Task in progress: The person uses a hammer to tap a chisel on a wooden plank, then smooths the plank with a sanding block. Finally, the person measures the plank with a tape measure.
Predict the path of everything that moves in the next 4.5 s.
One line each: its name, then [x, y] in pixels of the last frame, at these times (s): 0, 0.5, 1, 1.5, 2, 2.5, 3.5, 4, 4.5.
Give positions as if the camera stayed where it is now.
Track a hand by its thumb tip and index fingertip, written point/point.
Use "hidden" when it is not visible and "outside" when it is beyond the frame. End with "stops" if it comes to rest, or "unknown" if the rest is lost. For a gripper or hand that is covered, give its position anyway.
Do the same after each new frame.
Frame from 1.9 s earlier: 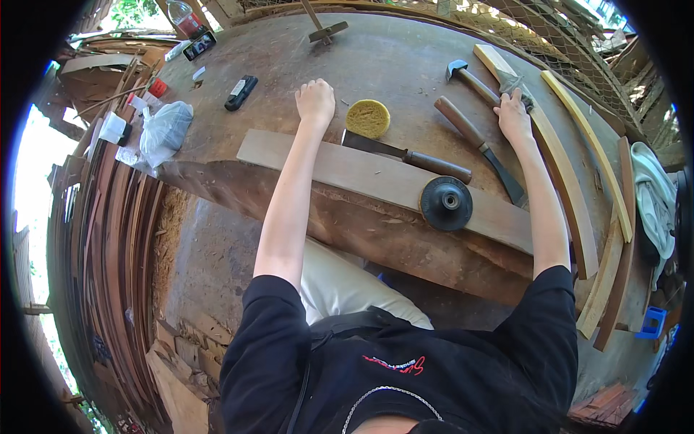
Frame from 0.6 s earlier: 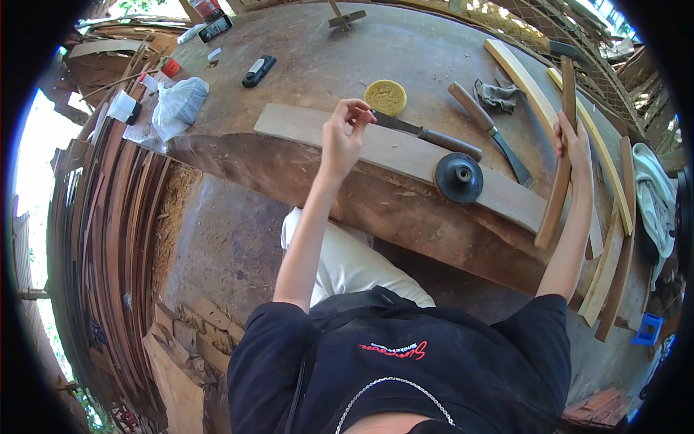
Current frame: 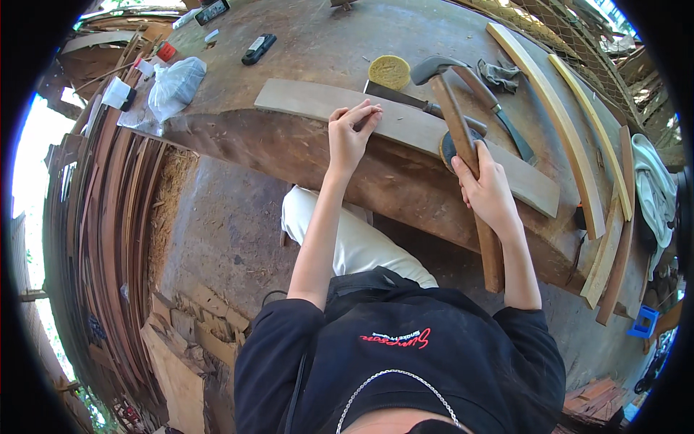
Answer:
claw hammer with wooden handle: [470, 165] [442, 165] [438, 173] [441, 168] [440, 171] [480, 173] [452, 183] [464, 170] [472, 161]
small metal nail: [381, 110] [384, 109] [383, 113] [382, 111] [397, 125] stops
left hand: [379, 114]/[378, 110] [383, 114]/[380, 108] [382, 116]/[379, 109] [381, 116]/[379, 110] [385, 133]/[371, 96] [385, 140]/[373, 106] [404, 147]/[383, 105] stops
right hand: [456, 157]/[463, 154] [431, 168]/[447, 159] [428, 173]/[442, 166] [431, 172]/[446, 167] [431, 170]/[445, 163] [469, 170]/[483, 168] [442, 181]/[456, 173] [456, 178]/[470, 169] [458, 167]/[476, 156]

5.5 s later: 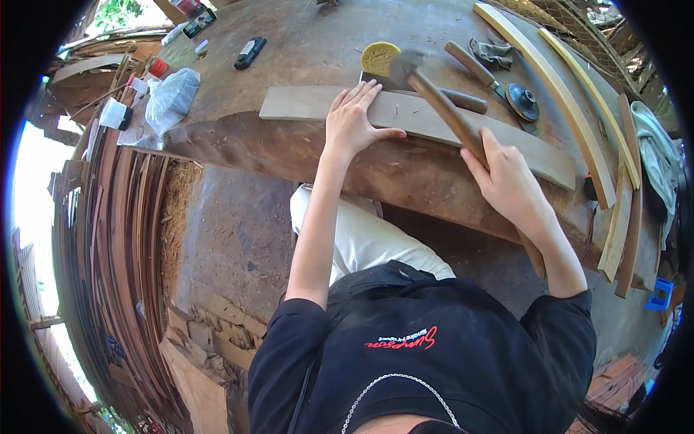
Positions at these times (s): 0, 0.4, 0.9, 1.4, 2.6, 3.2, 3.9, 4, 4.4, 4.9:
claw hammer with wooden handle: [475, 149] [467, 143] [463, 159] [457, 160] [483, 141] [474, 138] [519, 186] [524, 187] [518, 189] [508, 187]
left hand: [404, 136]/[376, 84] [403, 134]/[376, 85] [406, 137]/[380, 87] [404, 136]/[380, 88] [400, 133]/[377, 86] [406, 135]/[382, 83] [399, 116]/[370, 100] [401, 107]/[370, 96] [398, 94]/[374, 90] [399, 102]/[392, 86]
right hand: [466, 151]/[483, 147] [457, 144]/[473, 142] [454, 158]/[467, 149] [450, 157]/[463, 143] [464, 149]/[479, 137] [457, 151]/[472, 140] [507, 181]/[512, 177] [510, 182]/[514, 178] [506, 183]/[508, 182] [496, 185]/[499, 184]

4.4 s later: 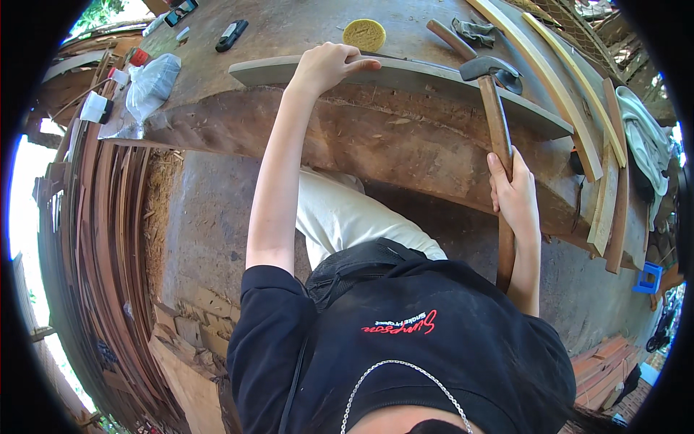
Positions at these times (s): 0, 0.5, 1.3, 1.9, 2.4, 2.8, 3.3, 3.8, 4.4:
claw hammer with wooden handle: [503, 158] [493, 157] [489, 157] [475, 155] [449, 138] [449, 122] [448, 138] [450, 143] [475, 137]
wide pale wooden plank: [407, 75] [401, 80] [398, 81] [398, 92] [404, 88] [402, 85] [403, 87] [399, 89] [405, 86]
round yellow sponge pad: [364, 36] [364, 36] [364, 36] [364, 36] [364, 36] [364, 36] [364, 36] [352, 52] [338, 34]
left hand: [379, 69]/[355, 67] [380, 76]/[373, 61] [375, 81]/[375, 65] [376, 109]/[355, 60] [396, 105]/[370, 60] [398, 106]/[372, 61] [399, 106]/[372, 61] [398, 106]/[371, 60] [360, 52]/[351, 34]
right hand: [491, 152]/[492, 153] [481, 154]/[484, 155] [477, 155]/[479, 159] [461, 154]/[468, 157] [445, 134]/[458, 126] [447, 132]/[461, 126] [443, 138]/[457, 127] [441, 142]/[456, 131] [463, 138]/[463, 145]

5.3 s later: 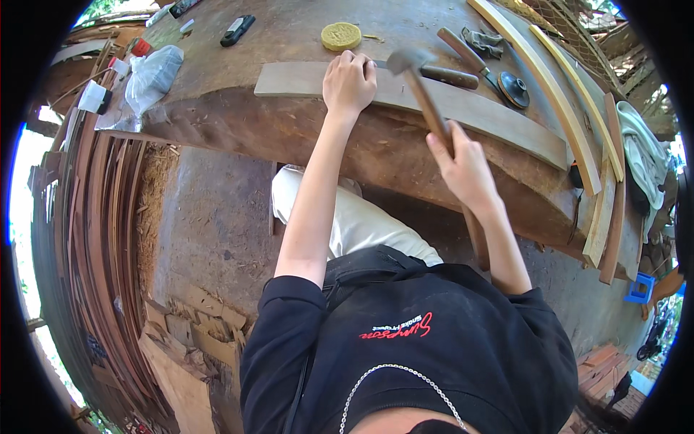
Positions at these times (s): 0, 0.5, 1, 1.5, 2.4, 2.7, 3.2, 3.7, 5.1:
claw hammer with wooden handle: [444, 139] [452, 127] [456, 113] [474, 115] [477, 132] [480, 104] [477, 112] [476, 113] [473, 97]
left hand: [371, 63]/[366, 65] [369, 60]/[365, 63] [370, 62]/[364, 65] [370, 61]/[364, 64] [394, 72]/[386, 71] [399, 88]/[393, 86] [395, 89]/[393, 87] [397, 98]/[390, 90] [360, 65]/[362, 63]
right hand: [433, 133]/[442, 134] [440, 127]/[448, 131] [442, 124]/[451, 127] [450, 120]/[459, 121] [463, 120]/[469, 128] [460, 82]/[463, 90] [467, 76]/[467, 89] [468, 77]/[466, 90] [443, 89]/[457, 90]

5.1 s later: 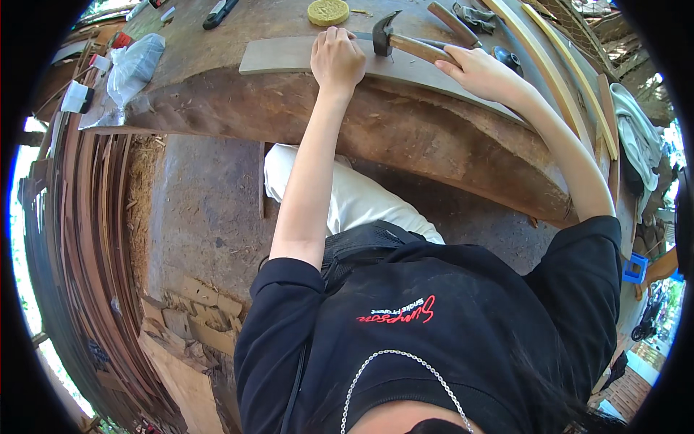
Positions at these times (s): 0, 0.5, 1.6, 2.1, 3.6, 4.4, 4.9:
claw hammer with wooden handle: [466, 69] [464, 84] [484, 86] [479, 87] [475, 90] [452, 104] [444, 108]
right hand: [435, 61]/[449, 63] [437, 74]/[450, 77] [457, 83]/[461, 57] [459, 86]/[453, 56] [466, 92]/[453, 58] [448, 111]/[451, 76] [441, 121]/[448, 86]

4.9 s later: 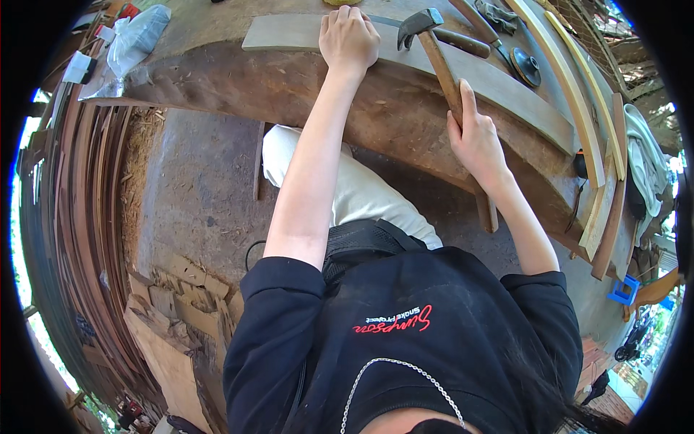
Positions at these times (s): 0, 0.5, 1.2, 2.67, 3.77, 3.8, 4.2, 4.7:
claw hammer with wooden handle: [455, 103] [448, 104] [488, 96] [440, 112] [457, 120] [457, 120] [449, 123] [446, 119]
wide pale wooden plank: [412, 52] [410, 50] [412, 54] [413, 63] [421, 64] [421, 65] [417, 63] [416, 61]
right hand: [451, 117]/[463, 81] [445, 116]/[458, 86] [476, 99]/[464, 64] [435, 125]/[444, 92] [444, 119]/[446, 104] [444, 120]/[446, 105] [436, 123]/[434, 112] [433, 124]/[432, 114]

